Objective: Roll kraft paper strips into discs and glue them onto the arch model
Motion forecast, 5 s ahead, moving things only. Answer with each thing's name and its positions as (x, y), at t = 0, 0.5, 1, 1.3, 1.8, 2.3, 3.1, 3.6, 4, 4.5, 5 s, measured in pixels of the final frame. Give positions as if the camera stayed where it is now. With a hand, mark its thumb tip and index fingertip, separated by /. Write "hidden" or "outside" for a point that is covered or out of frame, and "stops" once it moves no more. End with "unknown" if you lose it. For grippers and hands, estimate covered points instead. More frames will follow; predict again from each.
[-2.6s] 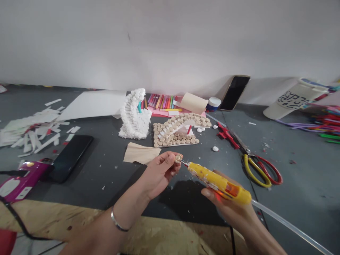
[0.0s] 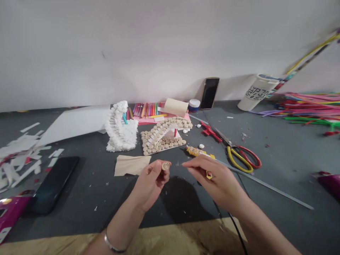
rolled kraft paper disc: (165, 166) (172, 176) (174, 181) (180, 175) hidden hidden hidden hidden hidden hidden hidden
left hand: (162, 160)/(168, 167) (169, 168)/(173, 181) (171, 171)/(178, 182) (170, 168)/(179, 181) (177, 172)/(176, 183) (169, 171)/(171, 166) (161, 164)/(157, 156) stops
right hand: (191, 168)/(183, 167) (176, 176)/(168, 171) (174, 183)/(174, 182) (179, 174)/(182, 176) (189, 137)/(192, 137) (180, 134)/(180, 131) (180, 135)/(177, 131) stops

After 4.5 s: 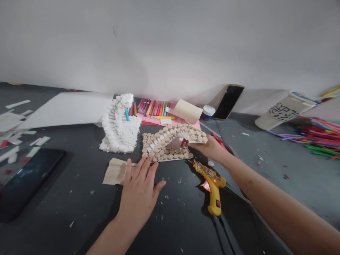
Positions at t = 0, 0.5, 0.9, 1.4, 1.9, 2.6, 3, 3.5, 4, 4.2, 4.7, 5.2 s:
yellow hot glue gun: (211, 181) (211, 181) (211, 181) (211, 181) (211, 181) (211, 181) (211, 181) (213, 180) (224, 200) (249, 234) stops
left hand: (162, 178)/(159, 165) (162, 178)/(159, 165) (163, 178)/(158, 165) (162, 179)/(158, 166) (163, 178)/(158, 166) (162, 178)/(158, 164) (167, 183)/(162, 186) (182, 202)/(165, 218) (181, 206)/(165, 224) (181, 210)/(167, 226) (183, 213)/(168, 228) (143, 179)/(143, 178)
right hand: (189, 144)/(188, 135) (188, 146)/(185, 137) (187, 146)/(183, 137) (189, 144)/(187, 138) (187, 146)/(186, 141) (194, 144)/(194, 144) (224, 182)/(228, 187) (212, 192)/(215, 174) (229, 207)/(226, 190) (248, 190)/(253, 205) (223, 130)/(218, 131) (198, 207)/(191, 202)

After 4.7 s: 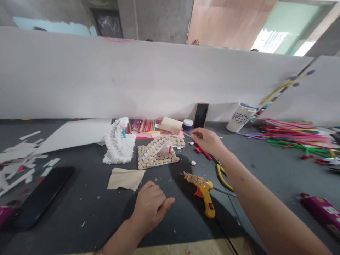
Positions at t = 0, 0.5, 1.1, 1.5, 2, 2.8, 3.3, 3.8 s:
kraft paper sheet: (125, 179) (121, 179) (176, 215) (186, 225) (183, 249) (197, 216) (181, 214) (180, 216)
left hand: (170, 196)/(161, 211) (142, 182)/(142, 181) (162, 201)/(159, 209) (159, 201)/(156, 201) (183, 227)/(177, 228) (147, 188)/(145, 185) (175, 208)/(166, 211) (172, 208)/(170, 209)
right hand: (194, 136)/(193, 138) (179, 188)/(175, 187) (179, 225)/(177, 198) (193, 229)/(199, 229) (193, 243)/(199, 248) (206, 211)/(203, 214) (188, 207)/(184, 204) (189, 209)/(183, 208)

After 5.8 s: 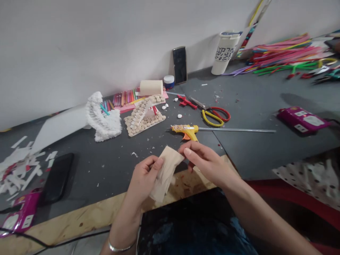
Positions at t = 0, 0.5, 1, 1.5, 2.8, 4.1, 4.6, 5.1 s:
kraft paper sheet: (167, 171) (170, 172) (172, 156) (162, 152) (167, 172) (168, 167) stops
left hand: (163, 158)/(161, 171) (165, 158)/(163, 170) (155, 158)/(153, 148) (147, 159)/(145, 158) (156, 167)/(156, 161) (155, 173)/(150, 182) stops
right hand: (182, 150)/(179, 154) (183, 149)/(184, 153) (181, 144)/(181, 150) (173, 156)/(175, 156) (187, 171)/(183, 174) (181, 166)/(191, 173) (179, 164)/(189, 170) (180, 163)/(186, 161)

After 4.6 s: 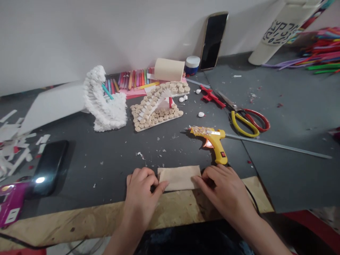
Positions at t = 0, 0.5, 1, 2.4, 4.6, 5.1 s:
kraft paper sheet: (179, 178) (178, 178) (178, 177) (177, 177) (134, 131) (133, 130)
left hand: (165, 180)/(156, 192) (163, 179)/(156, 192) (164, 180)/(156, 190) (172, 201)/(170, 176) (130, 128)/(129, 124) (129, 127)/(130, 126)
right hand: (195, 176)/(207, 186) (196, 174)/(203, 173) (195, 174)/(200, 168) (187, 199)/(184, 176) unknown

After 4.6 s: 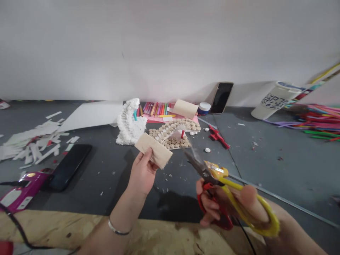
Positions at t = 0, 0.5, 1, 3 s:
kraft paper sheet: (154, 150) (153, 150) (164, 155) (171, 161)
left hand: (152, 148)/(151, 144) (152, 147)/(151, 145) (165, 151)/(165, 150) (179, 164)/(177, 162)

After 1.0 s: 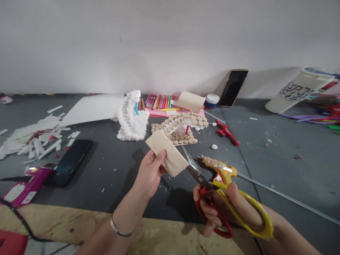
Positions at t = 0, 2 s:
kraft paper sheet: (167, 153) (174, 159)
left hand: (167, 149)/(167, 147) (183, 163)/(180, 160)
right hand: (231, 185)/(197, 204) (224, 182)/(194, 200)

